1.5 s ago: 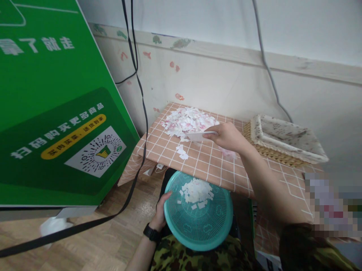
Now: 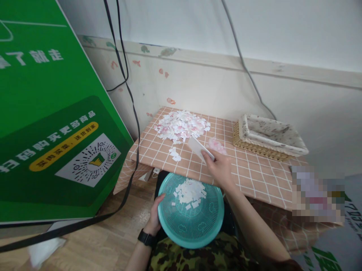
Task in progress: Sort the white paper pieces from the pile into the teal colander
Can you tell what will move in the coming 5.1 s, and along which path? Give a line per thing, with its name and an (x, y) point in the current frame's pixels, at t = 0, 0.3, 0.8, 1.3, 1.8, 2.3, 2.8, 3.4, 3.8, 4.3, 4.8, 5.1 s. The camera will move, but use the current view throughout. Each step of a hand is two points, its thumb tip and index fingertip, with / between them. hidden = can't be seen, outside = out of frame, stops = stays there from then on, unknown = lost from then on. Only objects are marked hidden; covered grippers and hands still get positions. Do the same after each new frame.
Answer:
teal colander: (191, 210) (188, 209) (182, 207) (170, 207) (171, 208) (171, 208) (170, 207) stops
white plastic scraper card: (200, 150) (200, 149) (196, 148) (177, 147) (194, 146) (190, 154) (191, 160) (188, 152) (189, 148) (189, 150) (190, 153) (190, 149)
small clump of white paper pieces: (175, 154) (175, 154) (175, 154) (175, 154) (174, 158) (173, 164) (172, 176) hidden hidden hidden hidden hidden
left hand: (165, 195)/(170, 195) (163, 195)/(168, 195) (156, 196)/(160, 196) (142, 195)/(148, 193) (141, 195)/(146, 194) (142, 196)/(149, 193) (141, 196)/(148, 193) (141, 196)/(147, 193) stops
right hand: (207, 153)/(204, 151) (206, 151)/(204, 151) (202, 147)/(200, 146) (186, 145)/(184, 148) (198, 143)/(200, 146) (196, 151)/(193, 150) (196, 157)/(191, 154) (194, 148)/(190, 145) (194, 143)/(191, 141) (194, 145)/(191, 143) (194, 149)/(190, 145) (194, 144)/(193, 142)

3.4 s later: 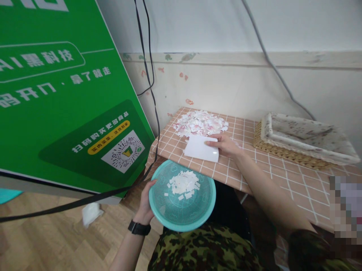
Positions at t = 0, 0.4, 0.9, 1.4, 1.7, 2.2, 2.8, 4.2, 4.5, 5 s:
white plastic scraper card: (201, 148) (202, 145) (203, 147) (203, 150) (204, 146) (202, 149) (202, 147) (198, 146) (194, 146) (199, 149)
right hand: (207, 145)/(203, 142) (207, 141)/(206, 139) (207, 143)/(205, 140) (208, 146)/(204, 142) (208, 141)/(207, 139) (207, 144)/(205, 142) (206, 143)/(204, 141) (204, 143)/(202, 141) (201, 141)/(198, 139) (203, 145)/(201, 142)

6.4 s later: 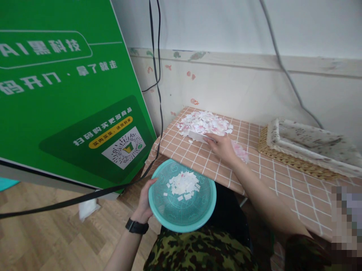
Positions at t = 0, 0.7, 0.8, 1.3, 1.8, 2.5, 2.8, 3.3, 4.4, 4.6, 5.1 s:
white plastic scraper card: (199, 137) (208, 139) (210, 139) (206, 139) (204, 140) (209, 144) (214, 146) (215, 145) (217, 142) (213, 145) (210, 149)
small clump of white paper pieces: hidden (193, 141) (193, 141) (191, 142) (191, 144) (195, 153) (196, 155) (195, 156) (196, 155) (196, 155) (194, 159)
right hand: (207, 140)/(203, 135) (216, 138)/(214, 135) (217, 137)/(216, 134) (213, 139)/(211, 136) (211, 140)/(209, 137) (214, 142)/(212, 140) (218, 142)/(217, 141) (221, 141)/(220, 140) (223, 137)/(222, 137) (219, 141)/(218, 140) (216, 146)/(213, 143)

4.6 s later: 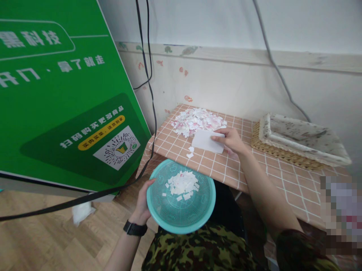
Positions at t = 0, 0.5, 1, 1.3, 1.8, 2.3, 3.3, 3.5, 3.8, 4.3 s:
white plastic scraper card: (208, 142) (204, 146) (205, 150) (205, 148) (200, 150) (213, 136) (203, 139) (203, 139) (195, 142) (184, 136)
small clump of white paper pieces: (191, 153) (189, 157) (188, 160) (188, 160) (187, 164) hidden hidden hidden hidden hidden
right hand: (213, 138)/(212, 137) (211, 143)/(208, 140) (210, 146)/(207, 145) (210, 145)/(207, 143) (206, 147)/(204, 145) (219, 132)/(219, 130) (209, 135)/(208, 134) (208, 135)/(206, 134) (201, 137)/(200, 137) (191, 138)/(188, 135)

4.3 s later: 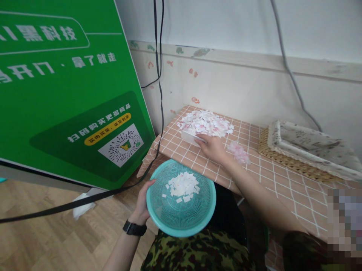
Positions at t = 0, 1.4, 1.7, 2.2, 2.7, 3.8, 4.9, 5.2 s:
teal colander: (181, 198) (199, 211) (201, 210) (200, 209) stops
white plastic scraper card: (192, 139) (228, 150) (229, 152) (239, 146) (222, 131) (221, 135) (221, 145) (220, 147)
left hand: (157, 182)/(162, 181) (176, 187)/(179, 189) (180, 188)/(182, 189) stops
right hand: (199, 140)/(196, 137) (233, 159)/(230, 150) (235, 162)/(231, 152) (246, 148)/(244, 143) (229, 135)/(227, 131) (227, 133)/(224, 131) (228, 142)/(225, 141) (228, 145)/(224, 144)

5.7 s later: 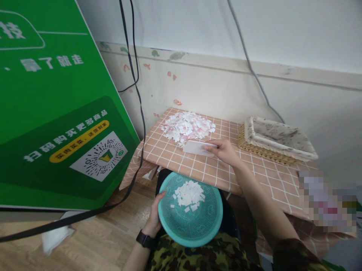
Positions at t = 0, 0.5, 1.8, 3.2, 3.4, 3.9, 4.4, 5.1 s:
teal colander: (190, 209) (179, 204) stops
white plastic scraper card: (199, 148) (196, 156) (190, 144) (201, 153) (200, 153) (200, 155) stops
small clump of white paper pieces: hidden (182, 145) (179, 146) (184, 156) (184, 157) (182, 160) (183, 162) (188, 163)
left hand: (166, 193)/(171, 194) (155, 190)/(159, 189) stops
right hand: (206, 147)/(203, 147) (205, 161)/(199, 157) (198, 146)/(194, 143) (210, 152)/(207, 152) (209, 153)/(206, 153) (208, 155)/(205, 156) stops

